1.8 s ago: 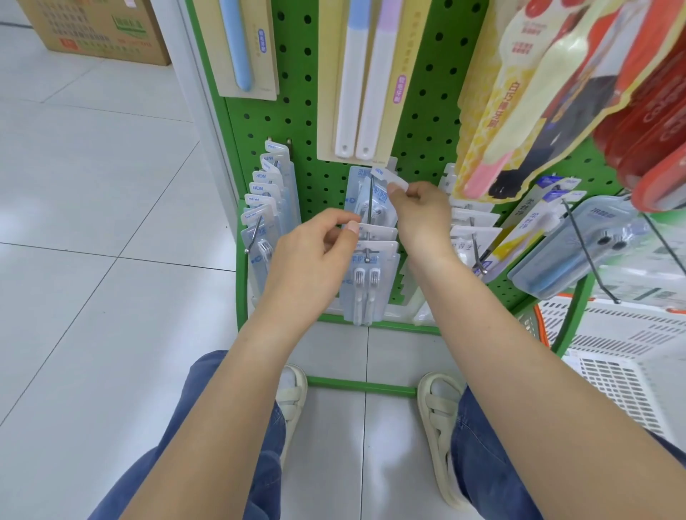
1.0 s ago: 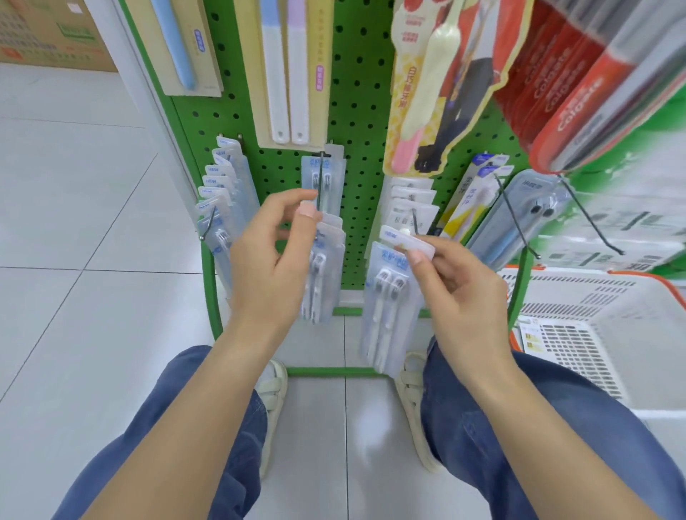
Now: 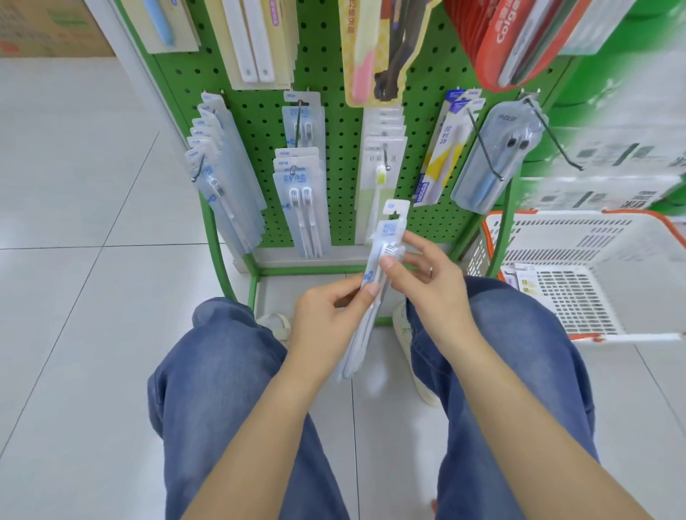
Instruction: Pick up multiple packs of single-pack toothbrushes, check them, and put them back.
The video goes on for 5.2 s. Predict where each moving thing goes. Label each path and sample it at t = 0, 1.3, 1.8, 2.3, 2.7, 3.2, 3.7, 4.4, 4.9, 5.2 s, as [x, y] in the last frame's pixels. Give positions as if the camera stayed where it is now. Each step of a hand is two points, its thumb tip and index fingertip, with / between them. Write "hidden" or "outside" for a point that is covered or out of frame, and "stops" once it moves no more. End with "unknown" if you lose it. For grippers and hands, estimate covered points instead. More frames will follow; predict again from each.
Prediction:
pale blue twin toothbrush pack: [372, 289] [380, 315] [408, 287] [397, 250] [420, 240] [408, 258] [425, 251] [404, 268] [399, 276] [406, 281]
left hand: [378, 282]/[388, 270] [357, 278]/[352, 266] [383, 306]/[395, 316] [367, 285]/[381, 282] [372, 292]/[384, 278] [338, 276]/[346, 263] [356, 284]/[364, 277] [382, 302]/[384, 301] [384, 325]/[385, 324] [378, 330]/[379, 322]
right hand: [380, 259]/[395, 229] [389, 265]/[379, 264] [444, 243]/[437, 238] [375, 276]/[382, 261] [397, 259]/[396, 256] [394, 277]/[403, 250] [429, 247]/[419, 254] [403, 266]/[400, 254] [389, 274]/[385, 265] [412, 252]/[406, 254]

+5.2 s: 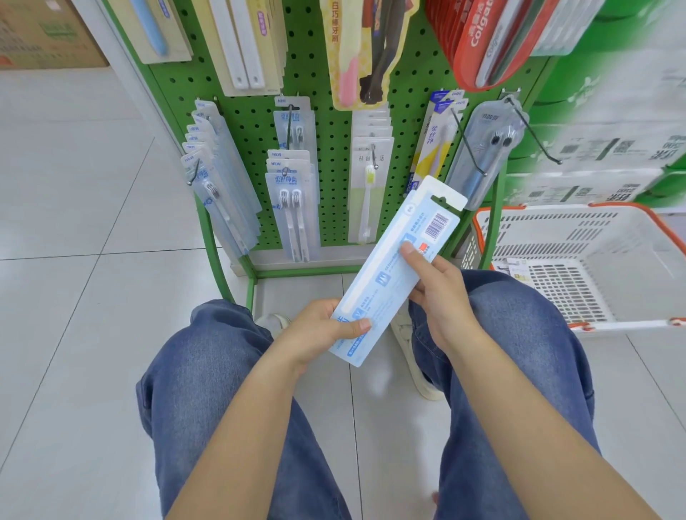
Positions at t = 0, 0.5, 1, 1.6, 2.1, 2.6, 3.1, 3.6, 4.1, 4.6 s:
pale blue twin toothbrush pack: [396, 273] [381, 288] [380, 272] [359, 224] [325, 185] [292, 146] stops
pale blue twin toothbrush pack: [296, 129] [296, 129] [296, 129] [296, 129] [296, 129] [296, 129] [296, 129] [291, 132] [300, 133] [317, 179]
left hand: [371, 322]/[372, 315] [365, 287]/[344, 258] [363, 311]/[355, 263] [271, 210]/[269, 169] [275, 150]/[286, 143] [266, 147]/[270, 140] [265, 142]/[279, 134] [266, 134]/[286, 133] [259, 137]/[283, 134] [250, 132]/[271, 131]
right hand: [402, 245]/[396, 248] [406, 249]/[401, 244] [375, 266]/[380, 248] [381, 174]/[361, 174] [338, 156]/[324, 155] [308, 150]/[298, 145] [309, 114]/[311, 99] [294, 108]/[296, 107] [314, 112]/[312, 115] [324, 148]/[323, 131]

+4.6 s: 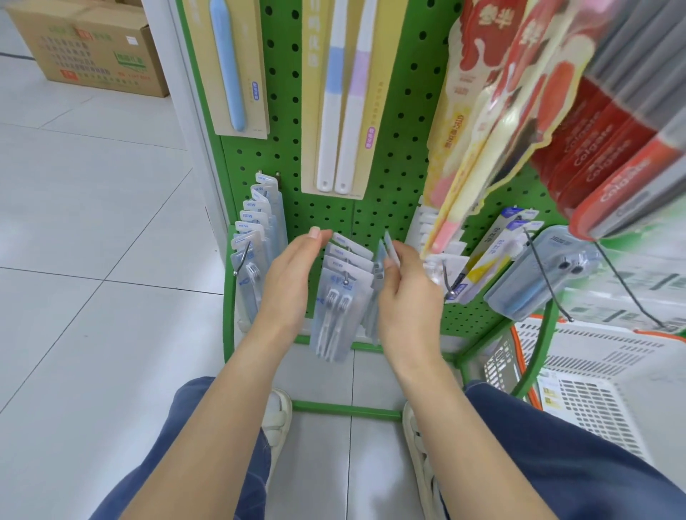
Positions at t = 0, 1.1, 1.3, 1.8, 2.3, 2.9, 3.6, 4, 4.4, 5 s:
pale blue twin toothbrush pack: [377, 287] [428, 458] [431, 456] [437, 465] [428, 475] [413, 478] [440, 398] [458, 391] [440, 372] [461, 396]
left hand: [316, 229]/[338, 228] [435, 443]/[443, 434] [444, 443]/[447, 429] [450, 450]/[456, 443] [443, 437]/[422, 392] [425, 417]/[415, 388] [419, 427]/[398, 376] [439, 456]/[391, 365] [368, 417]/[385, 378] [424, 453]/[425, 441]
right hand: [393, 256]/[392, 235] [496, 356]/[481, 363] [488, 382]/[450, 370] [462, 409]/[444, 371] [430, 409]/[425, 391] [447, 389]/[418, 396] [463, 391]/[449, 375] [463, 389]/[450, 373] [455, 391]/[455, 358] [460, 392]/[455, 381]

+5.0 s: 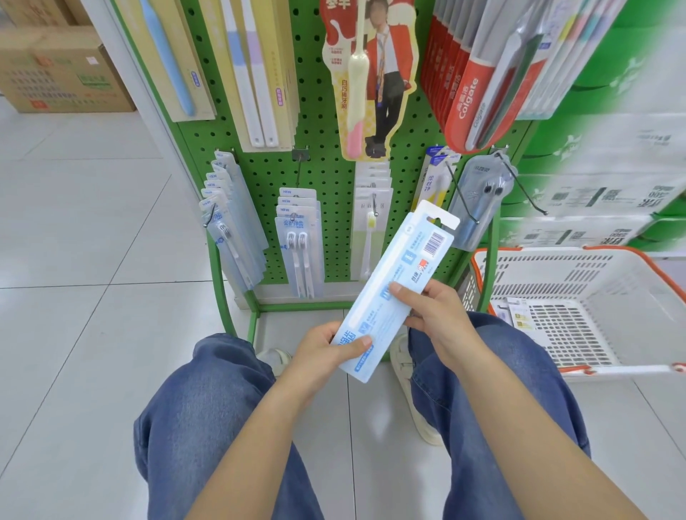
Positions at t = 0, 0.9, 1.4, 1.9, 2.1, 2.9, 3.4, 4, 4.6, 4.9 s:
pale blue twin toothbrush pack: [394, 292] [395, 279] [383, 274] [390, 298] [386, 302] [351, 259] [330, 211] [307, 187] [296, 184] [299, 173]
pale blue twin toothbrush pack: [299, 255] [299, 255] [299, 255] [299, 255] [299, 255] [299, 255] [299, 248] [300, 252] [303, 249] [307, 234]
pale blue twin toothbrush pack: [297, 209] [297, 209] [297, 209] [297, 209] [297, 209] [297, 209] [293, 203] [298, 206] [300, 210] [300, 193]
pale blue twin toothbrush pack: [297, 202] [297, 202] [297, 202] [297, 202] [297, 202] [297, 202] [294, 198] [298, 202] [301, 206] [300, 188]
left hand: [371, 337]/[372, 330] [359, 339]/[360, 290] [350, 323]/[358, 309] [376, 353]/[380, 331] [380, 342]/[380, 324] [277, 201]/[287, 199] [260, 187]/[272, 180] [268, 185]/[278, 180] [297, 234]/[288, 200] [301, 216]/[279, 181]
right hand: [391, 288]/[388, 281] [404, 268]/[386, 277] [397, 277]/[398, 268] [395, 278]/[388, 281] [389, 282]/[383, 283] [362, 229]/[346, 225] [336, 207]/[331, 203] [320, 190]/[309, 181] [319, 197]/[320, 188] [308, 201]/[318, 181]

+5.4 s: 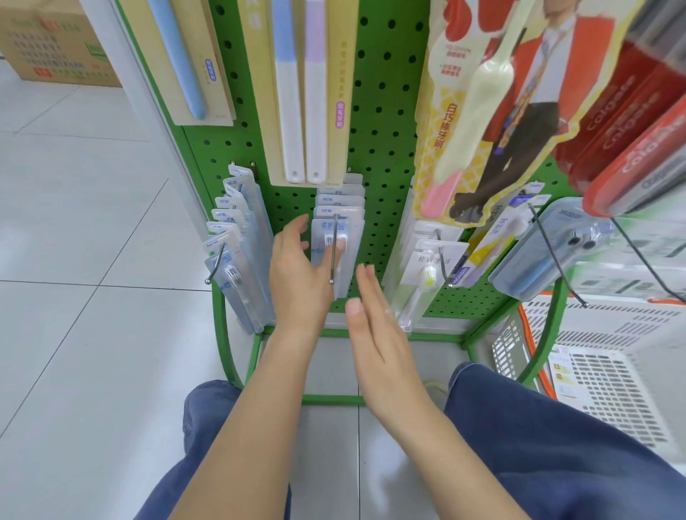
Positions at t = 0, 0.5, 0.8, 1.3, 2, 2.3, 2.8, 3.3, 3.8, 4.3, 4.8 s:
white-green single toothbrush pack, lime bristles: [423, 285] [423, 285] [423, 285] [432, 323] [457, 381] [497, 375] [494, 366] [483, 361] [463, 354] [465, 353] [474, 343]
left hand: [337, 235]/[306, 214] [355, 338]/[334, 353] [411, 292]/[399, 261] [421, 280]/[415, 286] [461, 340]/[462, 353] [498, 343]/[507, 347] [504, 320]/[498, 317] [487, 329]/[476, 306] [469, 370]/[458, 376] [441, 378]/[451, 378] [453, 392]/[461, 360]
right hand: [350, 295]/[357, 261] [504, 300]/[483, 303] [469, 271]/[466, 244] [455, 265]/[443, 280] [497, 303]/[488, 318] [526, 305]/[515, 318] [512, 313]/[491, 321] [514, 311]/[502, 313] [513, 315]/[488, 313] [520, 304]/[509, 309] [523, 306]/[494, 322]

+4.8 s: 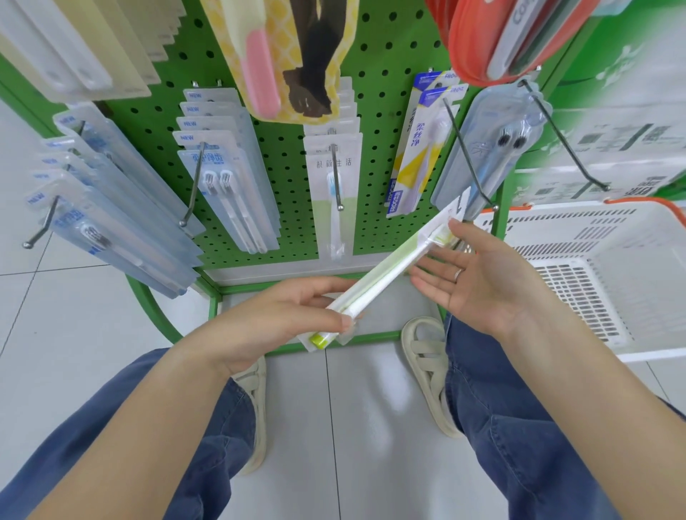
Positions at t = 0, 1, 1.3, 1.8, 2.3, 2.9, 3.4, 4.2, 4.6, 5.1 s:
white-green single toothbrush pack, lime bristles: [389, 271] [382, 286] [378, 292] [370, 296] [376, 254] [351, 284] [349, 277] [336, 246] [331, 241] [332, 240]
white-green single toothbrush pack, blue bristles: [334, 206] [334, 206] [334, 206] [334, 206] [334, 206] [334, 206] [334, 206] [334, 206] [312, 169] [316, 167]
left hand: [350, 326]/[370, 292] [359, 340]/[360, 290] [364, 321]/[358, 315] [362, 288]/[371, 293] [365, 280]/[368, 260] [347, 272]/[361, 253] [346, 265]/[359, 234] [318, 244]/[326, 246] [315, 239]/[320, 218] [292, 236]/[321, 178]
right hand: [439, 222]/[419, 245] [428, 245]/[426, 236] [421, 242]/[409, 234] [397, 242]/[385, 240] [344, 260]/[362, 243] [369, 225]/[364, 245] [369, 218]/[364, 237] [382, 160]/[369, 153] [348, 147]/[351, 134] [351, 142]/[350, 143]

